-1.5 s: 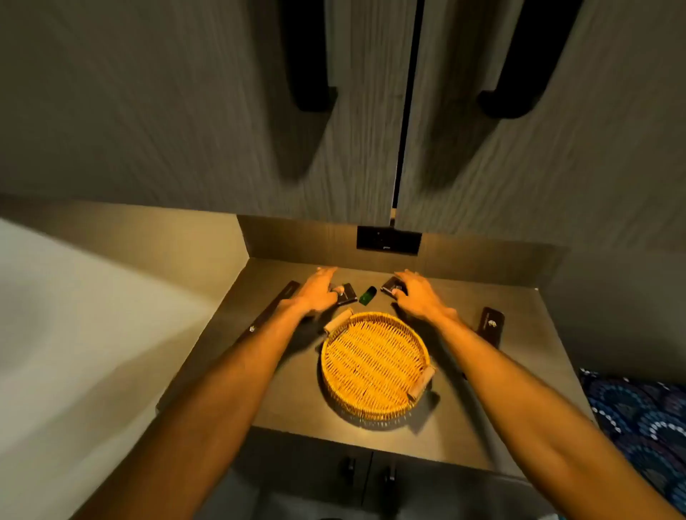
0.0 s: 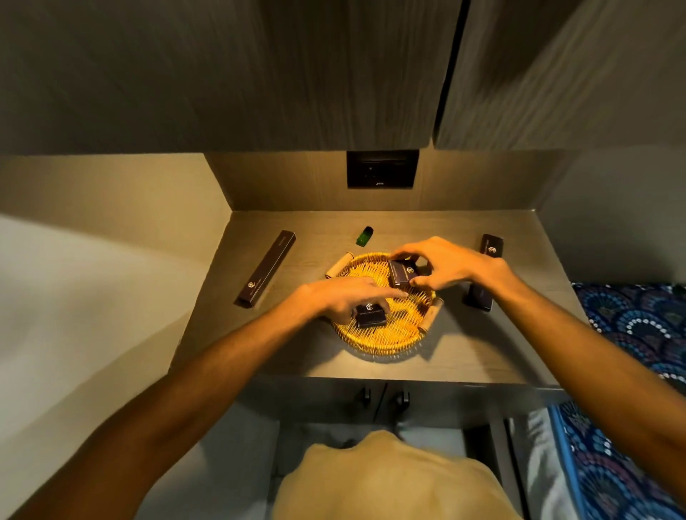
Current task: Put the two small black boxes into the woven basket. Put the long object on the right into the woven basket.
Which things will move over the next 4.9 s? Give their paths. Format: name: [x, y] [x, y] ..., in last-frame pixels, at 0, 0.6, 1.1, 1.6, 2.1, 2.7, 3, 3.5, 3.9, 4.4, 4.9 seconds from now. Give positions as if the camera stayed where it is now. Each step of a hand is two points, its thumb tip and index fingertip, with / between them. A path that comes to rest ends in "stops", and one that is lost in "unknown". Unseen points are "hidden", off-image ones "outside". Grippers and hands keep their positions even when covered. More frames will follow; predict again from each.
small black box: [404, 274] [412, 274] [396, 292] [386, 294] [380, 298] stops
long wide brown box: [485, 272] [485, 272] [485, 272] [485, 272] [485, 272] [483, 271] [475, 248] [418, 280] [411, 305] stops
left hand: [347, 320]/[399, 290] [353, 330]/[392, 277] [367, 280]/[363, 240] [356, 290]/[346, 250] [356, 283]/[347, 246] [386, 266]/[381, 238] [380, 267]/[372, 239] [370, 271]/[369, 233] [349, 267]/[349, 230] [342, 264]/[340, 230] [287, 263]/[277, 244]
right hand: [413, 283]/[394, 255] [422, 285]/[404, 261] [410, 298]/[384, 274] [401, 303]/[372, 276] [403, 262]/[398, 223] [470, 262]/[487, 246] [461, 231]/[474, 220] [414, 260]/[460, 232] [400, 283]/[442, 258] [401, 276]/[450, 257] [376, 254]/[395, 210]

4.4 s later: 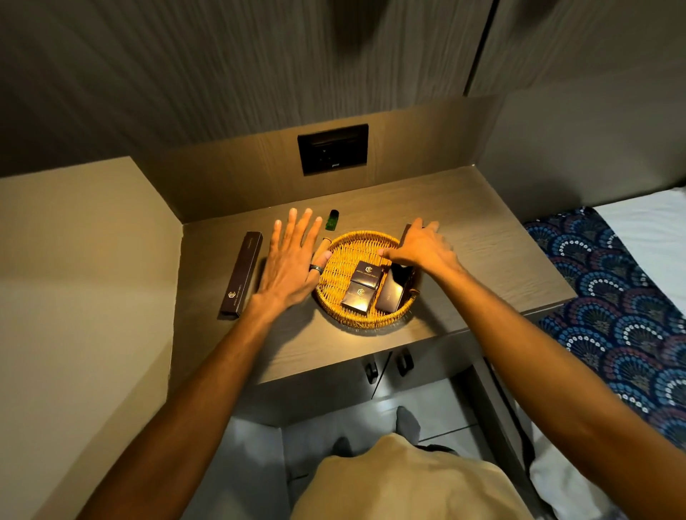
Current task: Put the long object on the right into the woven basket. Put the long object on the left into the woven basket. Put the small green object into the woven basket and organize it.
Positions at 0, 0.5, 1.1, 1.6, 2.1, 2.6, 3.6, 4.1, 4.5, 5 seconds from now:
long narrow brown box: [241, 274] [242, 273] [343, 207] [353, 241] [357, 240] [353, 248] [349, 255] stops
small green bottle: [332, 220] [332, 220] hidden hidden hidden hidden [333, 212] [344, 191] [371, 227] [373, 243]
left hand: [324, 251]/[312, 217] [264, 264]/[247, 247] [358, 200]/[349, 146] [365, 239]/[346, 200] [367, 242]/[344, 206] [363, 246]/[331, 202] [339, 218]/[330, 212] [351, 196]/[326, 170] [379, 237]/[384, 203] [379, 252]/[383, 207]
right hand: [381, 248]/[420, 221] [355, 232]/[364, 186] [389, 210]/[402, 163] [404, 226]/[419, 183] [400, 223]/[412, 181] [397, 223]/[409, 182] [391, 240]/[398, 197] [390, 223]/[397, 187] [405, 212]/[413, 175] [418, 245]/[426, 208]

